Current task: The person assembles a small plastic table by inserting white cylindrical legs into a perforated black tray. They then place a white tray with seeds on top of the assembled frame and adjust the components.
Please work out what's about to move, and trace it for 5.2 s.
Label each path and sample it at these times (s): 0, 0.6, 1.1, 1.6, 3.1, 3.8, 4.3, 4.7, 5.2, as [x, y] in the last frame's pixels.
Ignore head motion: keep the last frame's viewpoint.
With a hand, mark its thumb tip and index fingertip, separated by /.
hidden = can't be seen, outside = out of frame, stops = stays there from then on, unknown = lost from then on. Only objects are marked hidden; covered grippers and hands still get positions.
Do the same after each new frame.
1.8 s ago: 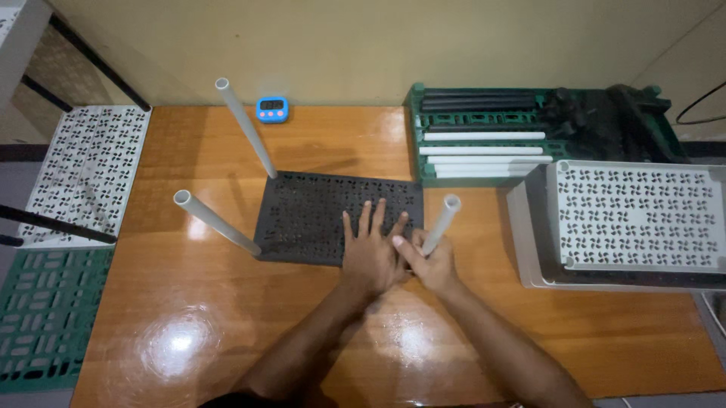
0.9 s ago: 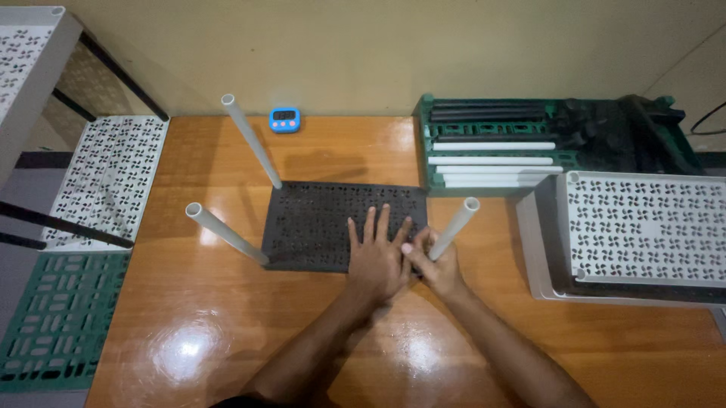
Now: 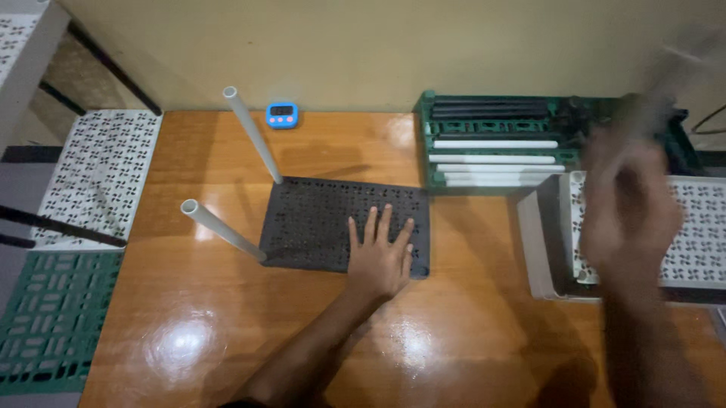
black perforated tray: [346, 227] [345, 227] [347, 226] [339, 226] [369, 295] [377, 291] [398, 289] stops
white cylindrical leg: [647, 113] [500, 115] [485, 122] [481, 127] stops
white cylindrical leg: [226, 232] [226, 232] [226, 232] [226, 232] [226, 232] [290, 187] [334, 173] stops
left hand: [409, 251]/[409, 222] [407, 248]/[406, 221] [410, 249]/[409, 222] [394, 234]/[390, 207] [394, 257]/[404, 247] [312, 222]/[313, 203] [339, 217]/[345, 205] [339, 215]/[339, 202] [340, 218]/[339, 206]
right hand: [594, 166]/[593, 154] [515, 117]/[498, 106] [497, 131]/[493, 110] [414, 200]/[418, 183] [389, 278]/[391, 271] [355, 282]/[355, 240] [377, 275]/[384, 236] stops

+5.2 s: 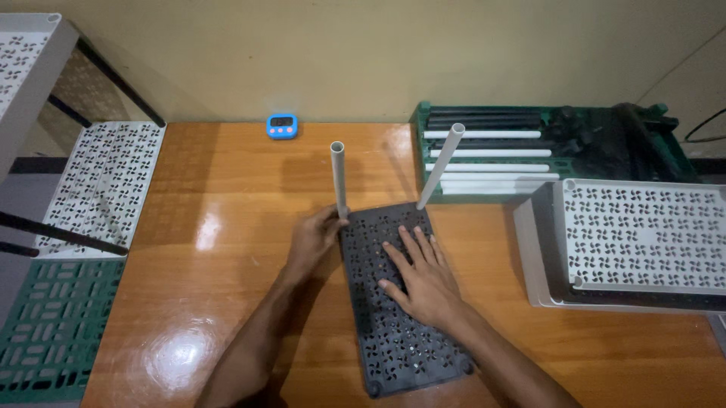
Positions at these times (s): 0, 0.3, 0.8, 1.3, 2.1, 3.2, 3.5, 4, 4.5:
white cylindrical leg: [340, 182] [346, 175] [357, 180] [343, 178] [361, 183] [345, 179] [354, 181] [348, 185] [352, 174]

